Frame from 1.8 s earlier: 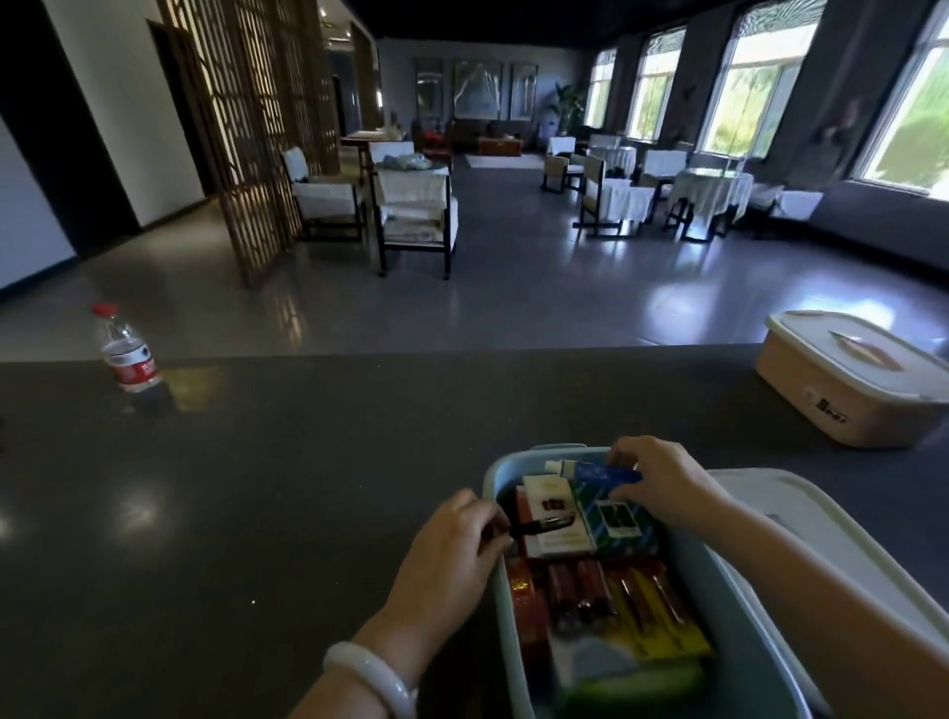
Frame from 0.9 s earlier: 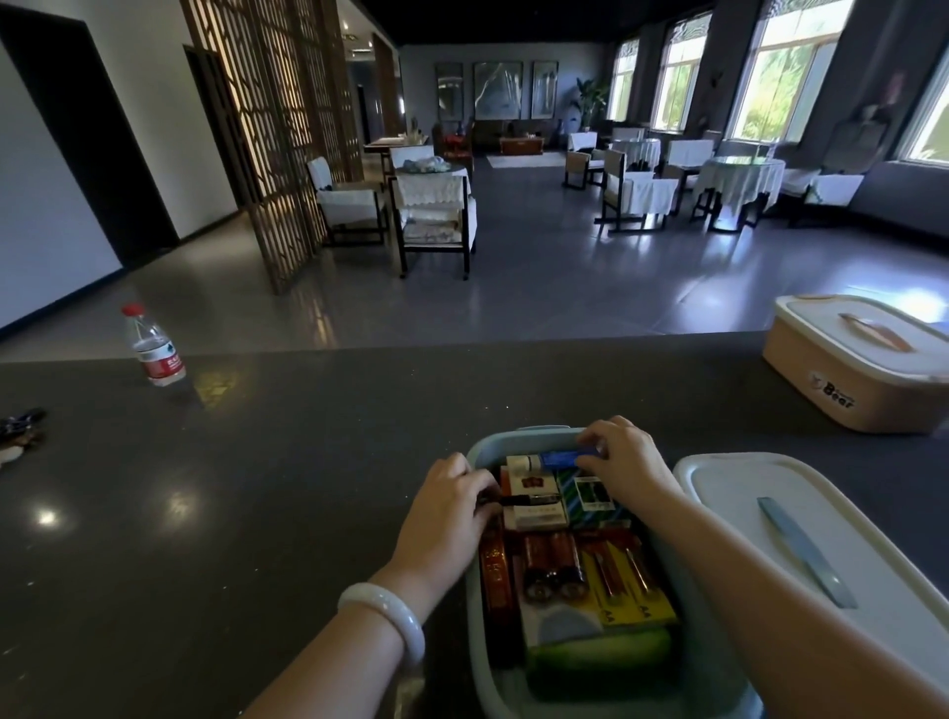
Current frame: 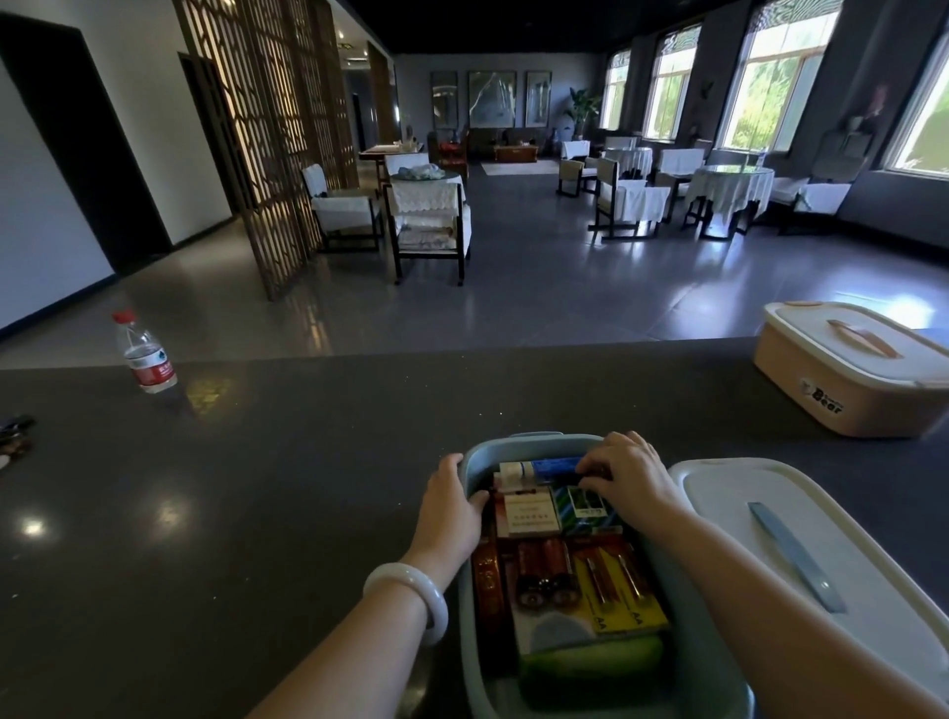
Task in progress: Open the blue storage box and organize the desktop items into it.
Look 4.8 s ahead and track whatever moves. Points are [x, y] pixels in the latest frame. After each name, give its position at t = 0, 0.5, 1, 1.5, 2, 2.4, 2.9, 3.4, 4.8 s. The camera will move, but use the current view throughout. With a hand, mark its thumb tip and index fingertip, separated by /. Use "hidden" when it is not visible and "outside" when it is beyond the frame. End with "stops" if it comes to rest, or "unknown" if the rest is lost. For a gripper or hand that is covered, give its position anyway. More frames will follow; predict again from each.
water bottle with red cap: [147, 356] [147, 356] [147, 356] [147, 356] [147, 356] [147, 356] [147, 356] [144, 353] [493, 476]
left hand: [486, 486]/[467, 451] [483, 483]/[467, 452] [483, 485]/[466, 453] [444, 476]/[425, 459] [128, 538]/[105, 526] outside [62, 485]/[28, 466] [67, 481]/[40, 473] [445, 424]/[442, 403]
right hand: [578, 475]/[575, 465] [581, 477]/[582, 467] [582, 479]/[584, 467] [534, 433]/[532, 436] [217, 483]/[222, 454] [56, 512]/[70, 485] [95, 437]/[131, 409] [117, 371]/[153, 354] [480, 495]/[477, 447]

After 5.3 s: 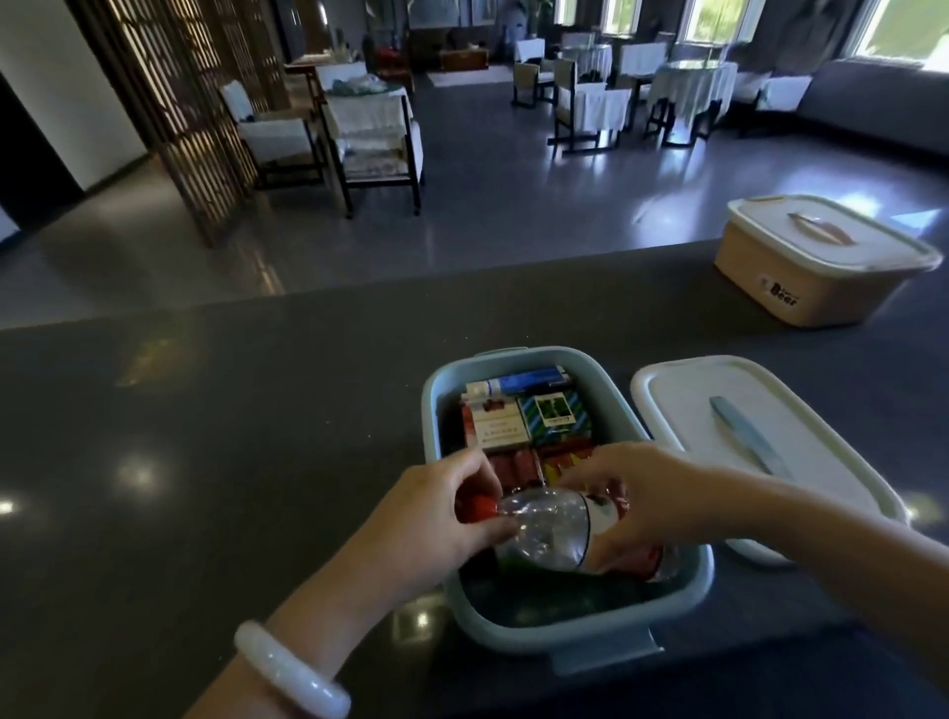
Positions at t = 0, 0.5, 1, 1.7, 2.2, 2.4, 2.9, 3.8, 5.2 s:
water bottle with red cap: [575, 531] [559, 561] [569, 562] stops
bunch of keys with blue fobs: outside outside outside outside outside outside outside outside [20, 522]
teddy bear keychain with green strap: outside outside outside outside outside outside outside outside [29, 551]
left hand: [524, 527]/[510, 498] [515, 586]/[503, 559] [517, 585]/[517, 563] [486, 527]/[495, 497] [311, 502]/[305, 466] [191, 510]/[184, 477] outside outside outside
right hand: [581, 565]/[544, 493] [571, 596]/[549, 526] [594, 585]/[559, 527] [555, 522]/[541, 481] [335, 486]/[321, 448] [231, 497]/[216, 467] outside outside [6, 540]/outside

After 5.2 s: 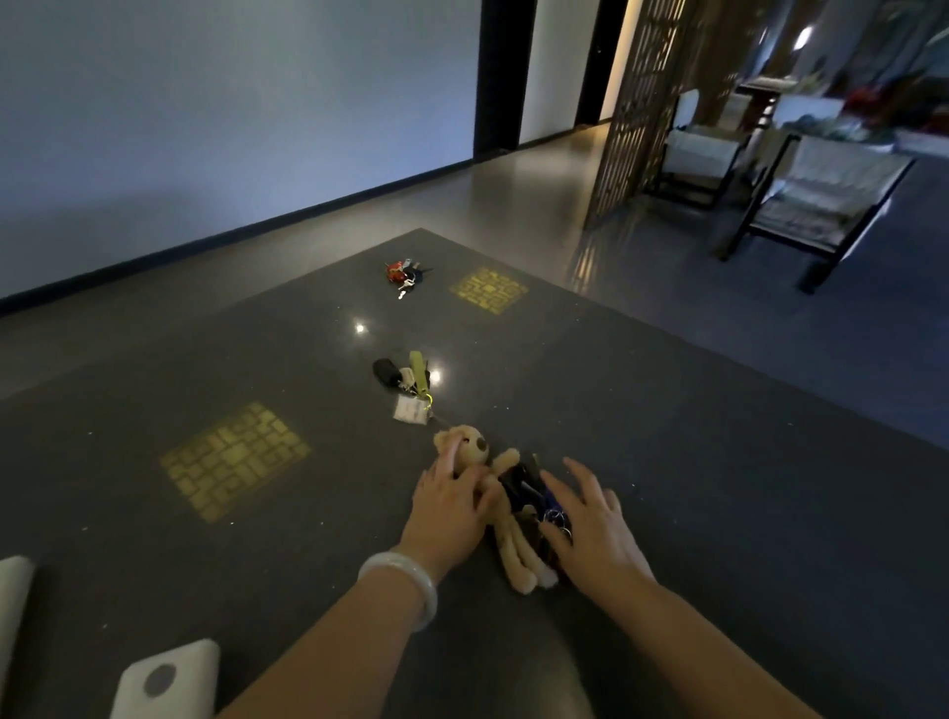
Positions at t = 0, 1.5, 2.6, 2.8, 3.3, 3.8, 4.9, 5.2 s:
bunch of keys with blue fobs: [540, 501] outside outside outside outside outside stops
teddy bear keychain with green strap: [489, 492] outside outside outside outside outside outside hidden
left hand: [493, 489]/[491, 473] outside unknown
right hand: [540, 524]/[543, 467] outside unknown

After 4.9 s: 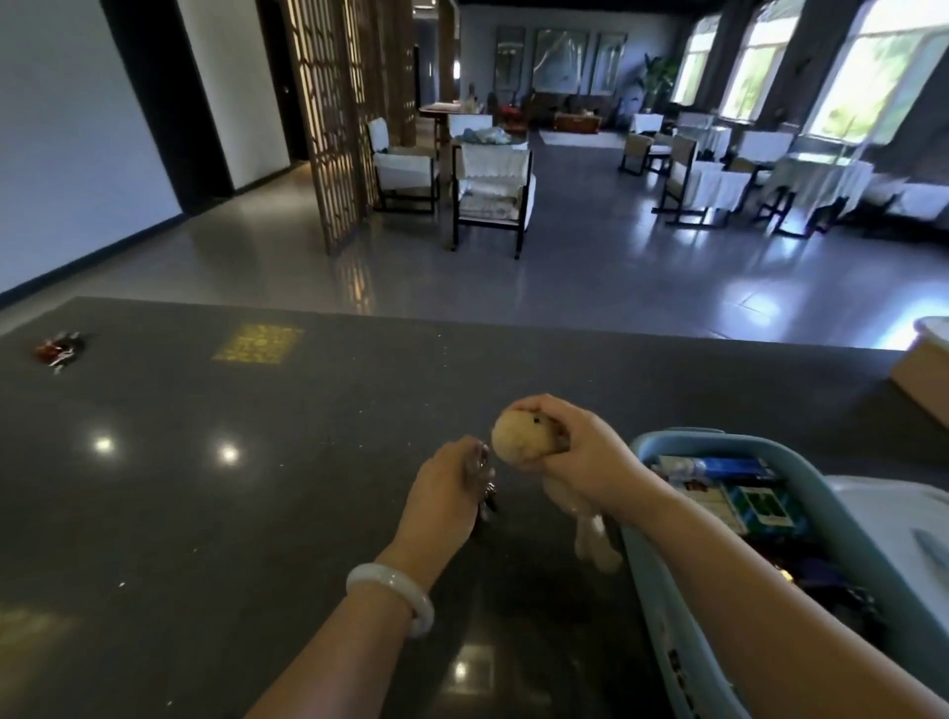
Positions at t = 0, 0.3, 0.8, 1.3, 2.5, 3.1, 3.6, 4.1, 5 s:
teddy bear keychain with green strap: [555, 471] [769, 423] [925, 555] [821, 565] [840, 570] [826, 590] [824, 579] [828, 590] [815, 591]
left hand: [486, 465]/[492, 457] [668, 387]/[689, 400] [812, 560]/[831, 544] [777, 610]/[770, 556] [792, 598]/[756, 519] [810, 646]/[784, 568] [755, 613]/[792, 581] [802, 621]/[781, 574] [677, 571]/[645, 530]
right hand: [512, 462]/[508, 410] [714, 401]/[733, 317] [858, 547]/[831, 467] [782, 566]/[758, 500] [797, 565]/[774, 520] [808, 544]/[805, 555] [818, 545]/[806, 545] [798, 555]/[787, 551] [657, 501]/[656, 492]

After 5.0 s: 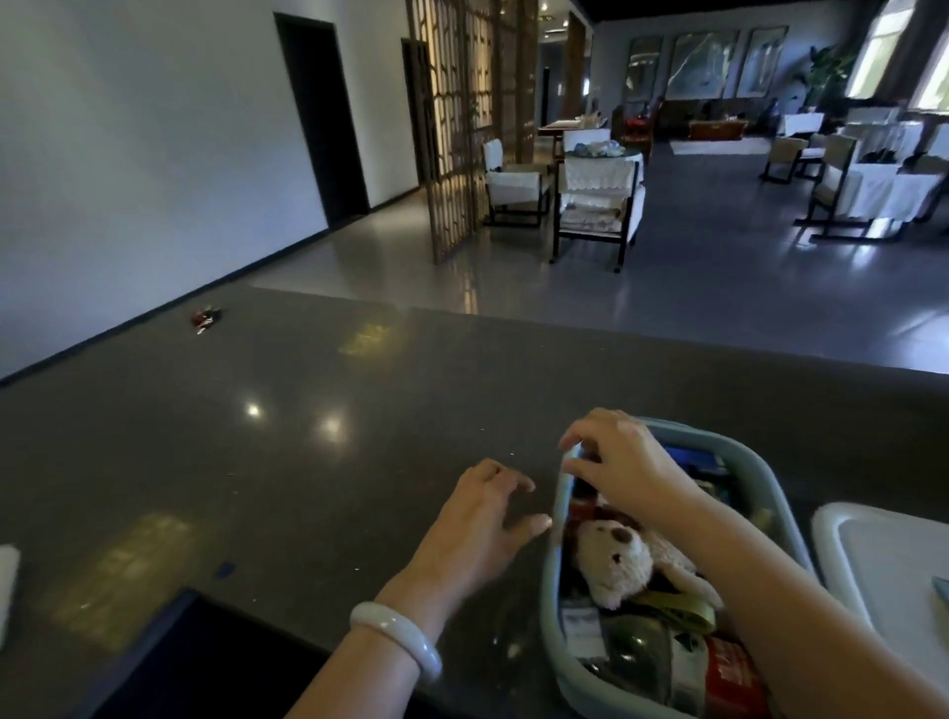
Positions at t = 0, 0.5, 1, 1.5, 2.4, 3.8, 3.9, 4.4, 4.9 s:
bunch of keys with red charm: [205, 319] [205, 319] [205, 319] [198, 314] [233, 378] [504, 449] [562, 460] [714, 551] [705, 591]
left hand: [551, 516]/[540, 482] [292, 438]/[284, 421] [184, 399]/[178, 390] [170, 381]/[153, 373] [186, 400]/[170, 389] [460, 486]/[457, 448] [517, 493]/[514, 453] [657, 592]/[664, 555] [696, 644]/[701, 572]
right hand: [558, 461]/[555, 451] [311, 428]/[312, 411] [222, 403]/[233, 396] [178, 338]/[179, 313] [218, 385]/[214, 373] [480, 423]/[479, 406] [545, 427]/[545, 412] [712, 523]/[714, 501] [689, 570]/[692, 542]

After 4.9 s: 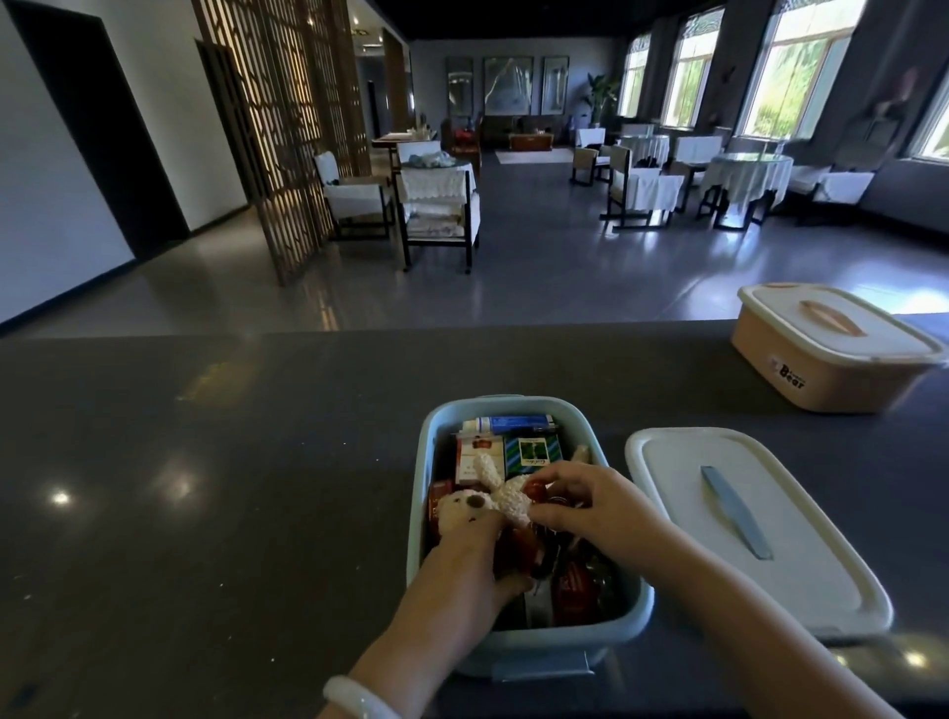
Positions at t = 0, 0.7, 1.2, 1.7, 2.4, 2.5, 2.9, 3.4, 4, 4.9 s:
bunch of keys with red charm: [543, 525] [554, 541] [551, 540] [549, 547] [558, 542] [566, 540] [547, 550] [547, 550] [547, 550] hidden
white box lid with blue handle: [738, 513] [738, 513] [738, 513] [738, 513] [738, 513] [738, 513] [738, 513] [738, 513] [743, 514] [538, 454]
left hand: [540, 570]/[536, 510] [548, 558]/[563, 549] [540, 558]/[548, 538] [541, 566]/[531, 533] [546, 552]/[541, 523] [557, 551]/[552, 521] [713, 537]/[700, 493] [708, 527]/[688, 506] [709, 528]/[661, 525] [457, 447]/[429, 439]
right hand: [522, 510]/[520, 485] [559, 543]/[539, 518] [557, 538]/[551, 516] [560, 548]/[555, 529] [577, 528]/[573, 506] [589, 520]/[585, 501] [710, 502]/[700, 483] [817, 526]/[815, 493] [807, 532]/[816, 508] [625, 449]/[622, 461]

